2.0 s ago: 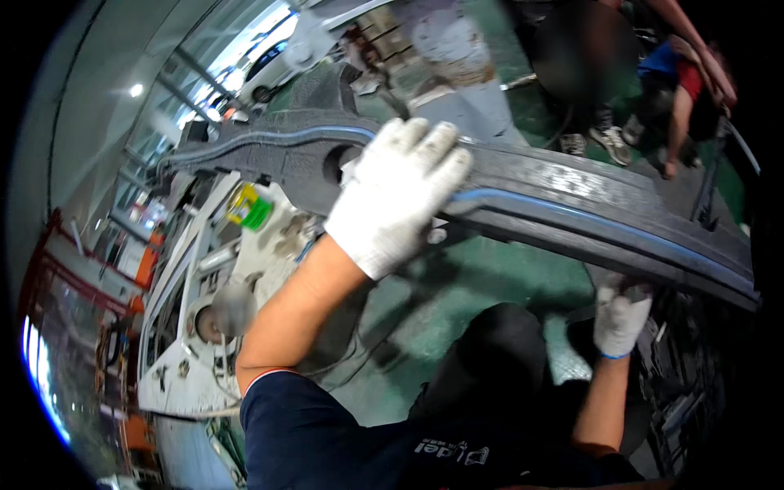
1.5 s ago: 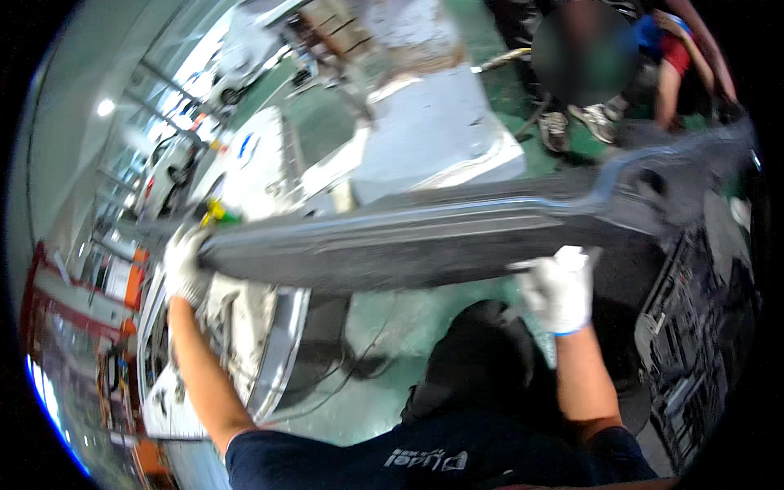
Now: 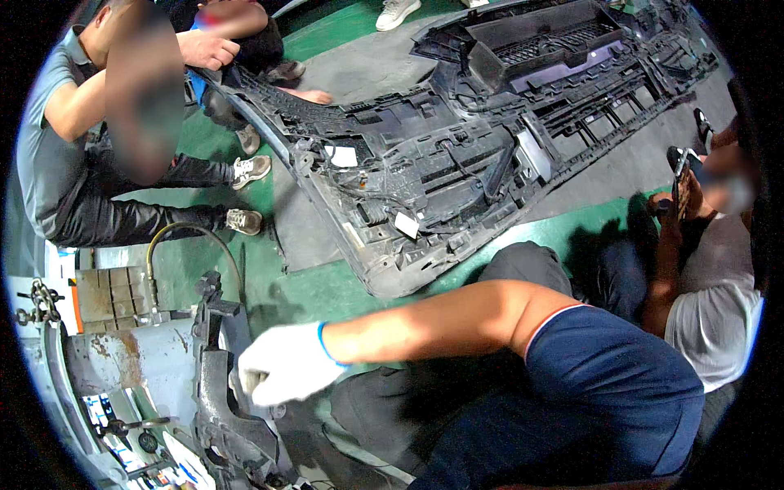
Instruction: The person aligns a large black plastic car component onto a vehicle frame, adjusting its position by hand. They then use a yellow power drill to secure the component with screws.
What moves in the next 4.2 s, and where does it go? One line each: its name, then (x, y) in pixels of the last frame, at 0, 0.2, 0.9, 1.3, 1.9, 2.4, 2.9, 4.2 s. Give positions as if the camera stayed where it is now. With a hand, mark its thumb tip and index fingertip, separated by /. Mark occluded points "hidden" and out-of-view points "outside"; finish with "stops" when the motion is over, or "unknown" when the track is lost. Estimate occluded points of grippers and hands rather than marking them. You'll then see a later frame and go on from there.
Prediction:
long black plastic trim panel: (230, 429) (212, 376) stops
large black car bumper assembly: (496, 147) (496, 147) (475, 130) (473, 133) (443, 120) (438, 122) (445, 112) (435, 128)
metal pry tool: hidden hidden (361, 175) (397, 148) hidden hidden hidden hidden
left hand: (192, 482)/(180, 480) (166, 401)/(151, 387) (332, 197)/(301, 186) (341, 225)/(329, 192) (309, 219)/(301, 199) (297, 206)/(295, 201) (283, 213)/(300, 202) (276, 210)/(271, 193)
right hand: (263, 401)/(261, 393) (283, 302)/(280, 299) (374, 183)/(379, 169) (404, 146)/(409, 139) (336, 168)/(358, 177) (325, 181)/(335, 174) (333, 154)/(349, 151) (330, 173)/(340, 170)

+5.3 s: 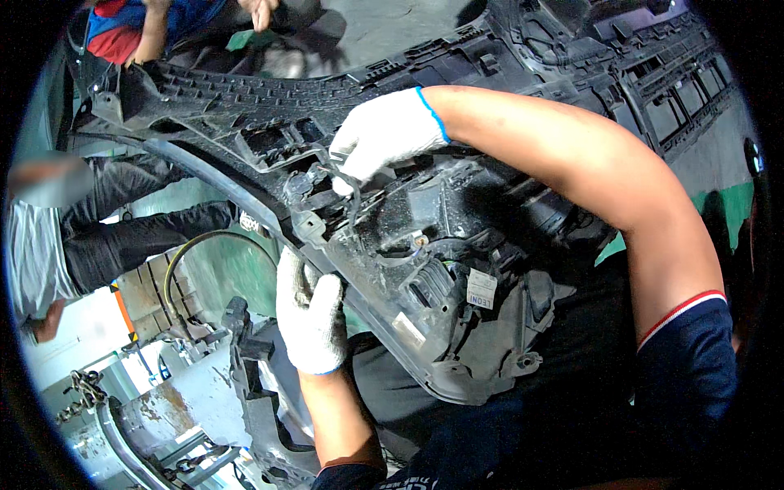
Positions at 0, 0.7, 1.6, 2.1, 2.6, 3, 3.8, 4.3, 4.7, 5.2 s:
large black car bumper assembly: (502, 80) (463, 163) (475, 203) (486, 193) (492, 210) (473, 196) (482, 199) (511, 194) (519, 198) (529, 201)
metal pry tool: hidden hidden hidden hidden hidden hidden (339, 180) (404, 133) hidden hidden
left hand: (326, 274)/(302, 236) (325, 277)/(276, 231) (301, 253)/(279, 222) (299, 242)/(286, 211) (292, 242)/(275, 208) (318, 281)/(310, 257) (402, 351)/(366, 283) (405, 355)/(366, 287) (409, 356)/(363, 280) (402, 359)/(354, 284)
right hand: (343, 196)/(361, 191) (370, 191)/(363, 186) (336, 169)/(339, 164) (349, 168)/(351, 162) (349, 216)/(351, 178) (355, 218)/(354, 178) (358, 205)/(354, 179) (416, 157)/(417, 138) (500, 311)/(505, 291) (495, 314)/(491, 284)

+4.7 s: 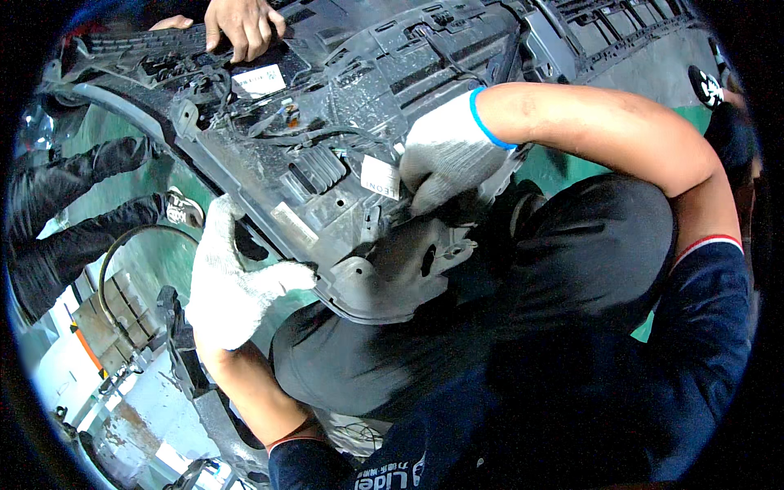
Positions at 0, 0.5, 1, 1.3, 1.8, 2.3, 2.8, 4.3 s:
large black car bumper assembly: (410, 73) (429, 87) (413, 98) (414, 95) (394, 67) (412, 47) (420, 43) (410, 44)
metal pry tool: hidden hidden hidden hidden hidden hidden (535, 73) (505, 64)
left hand: (321, 280)/(255, 195) (313, 284)/(249, 206) (299, 289)/(232, 205) (297, 288)/(235, 211) (309, 283)/(252, 211) (315, 288)/(253, 208) (311, 280)/(250, 203) (316, 303)/(242, 230)
right hand: (422, 210)/(427, 194) (419, 219)/(409, 190) (403, 209)/(408, 184) (399, 213)/(400, 187) (424, 170)/(431, 152) (407, 140)/(420, 131) (429, 122)/(434, 121) (400, 130)/(411, 118)

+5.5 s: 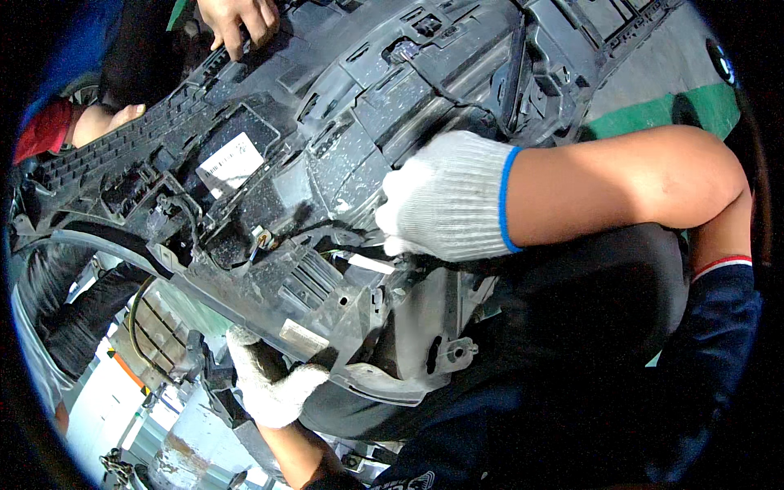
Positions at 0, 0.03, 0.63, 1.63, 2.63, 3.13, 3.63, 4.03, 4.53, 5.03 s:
large black car bumper assembly: (404, 98) (405, 98) (401, 96) (378, 96) (354, 157) (358, 143) (369, 104) (381, 112) (381, 36) (382, 42)
metal pry tool: hidden hidden (551, 131) (493, 83) (343, 139) (199, 181) (227, 118) (293, 133) (283, 150) (283, 161)
left hand: (327, 373)/(250, 301) (326, 373)/(249, 301) (330, 375)/(253, 309) (341, 368)/(271, 308) (326, 352)/(271, 300) (298, 332)/(271, 301) (293, 339)/(274, 303) (298, 345)/(277, 308) (295, 341)/(273, 306) (297, 335)/(280, 304)
right hand: (418, 234)/(421, 221) (422, 231)/(425, 218) (430, 210)/(431, 202) (395, 203)/(396, 192) (367, 131)/(359, 121) (226, 195)/(238, 178) (261, 117)/(264, 108) (328, 123)/(317, 115) (306, 131)/(306, 123) (308, 144)/(309, 135)

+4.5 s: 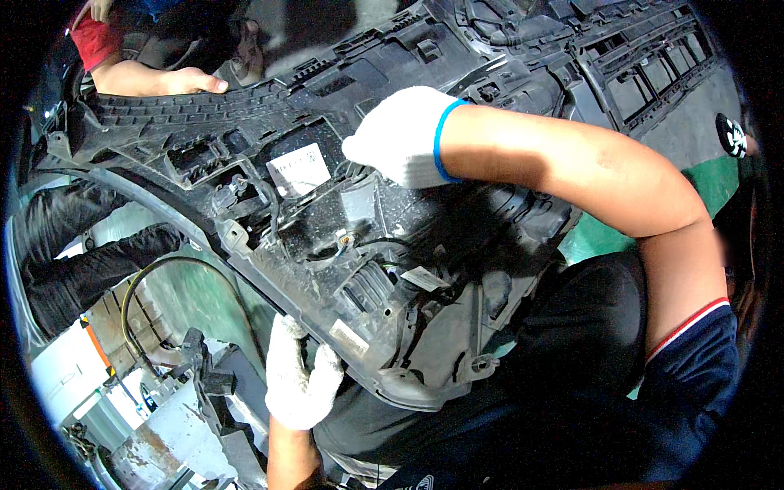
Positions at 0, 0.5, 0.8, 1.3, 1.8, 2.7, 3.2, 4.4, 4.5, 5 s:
large black car bumper assembly: (453, 92) (455, 97) (457, 89) (432, 97) (413, 84) (399, 203) (421, 209) (439, 155) (439, 150) (430, 149)
metal pry tool: (348, 169) (344, 179) (342, 171) (340, 170) (275, 166) (248, 162) (226, 176) (459, 185) (453, 197) (436, 223)
left hand: (324, 347)/(308, 311) (327, 342)/(314, 310) (325, 347)/(311, 317) (336, 345)/(317, 307) (343, 343)/(323, 310) (309, 341)/(302, 317) (330, 364)/(285, 327) (323, 352)/(275, 316) (342, 366)/(278, 312) (346, 378)/(266, 319)
right hand: (375, 157)/(372, 150) (372, 169)/(371, 161) (358, 184)/(333, 161) (357, 182)/(356, 158) (266, 207)/(293, 182) (249, 190)/(273, 163) (236, 198)/(246, 164) (472, 196)/(474, 187) (469, 205)/(471, 197) (451, 229)/(447, 210)

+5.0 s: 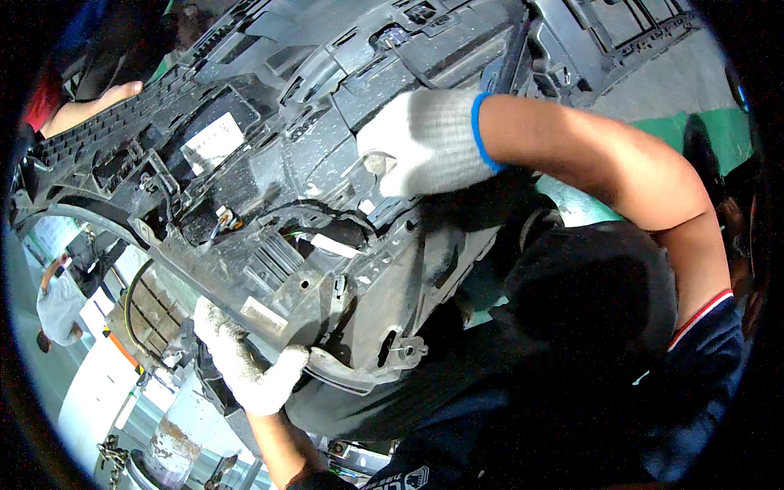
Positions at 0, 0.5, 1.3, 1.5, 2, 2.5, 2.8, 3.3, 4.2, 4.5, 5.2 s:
large black car bumper assembly: (368, 92) (357, 102) (321, 233) (300, 224) (354, 124) (375, 107) (374, 153) (382, 221) (314, 241) (393, 230) (396, 181)
metal pry tool: (377, 178) (320, 201) (308, 201) (302, 196) (358, 87) (435, 121) (456, 199) (512, 249) (466, 331) (414, 382) (434, 333)
left hand: (309, 353)/(221, 306) (313, 349)/(219, 306) (304, 339)/(223, 295) (303, 342)/(218, 300) (322, 371)/(221, 312) (304, 364)/(207, 299) (186, 308)/(158, 278) (79, 307)/(104, 242) (82, 329)/(104, 271) (99, 329)/(119, 276) (263, 345)/(224, 309)
right hand: (393, 183)/(391, 160) (329, 240)/(333, 212) (315, 203)/(289, 180) (319, 228)/(312, 190) (376, 119)/(357, 89) (460, 157)/(457, 138) (479, 267)/(460, 220) (489, 299)/(451, 248) (423, 376)/(369, 322) (404, 418)/(361, 372) (421, 351)/(390, 340)

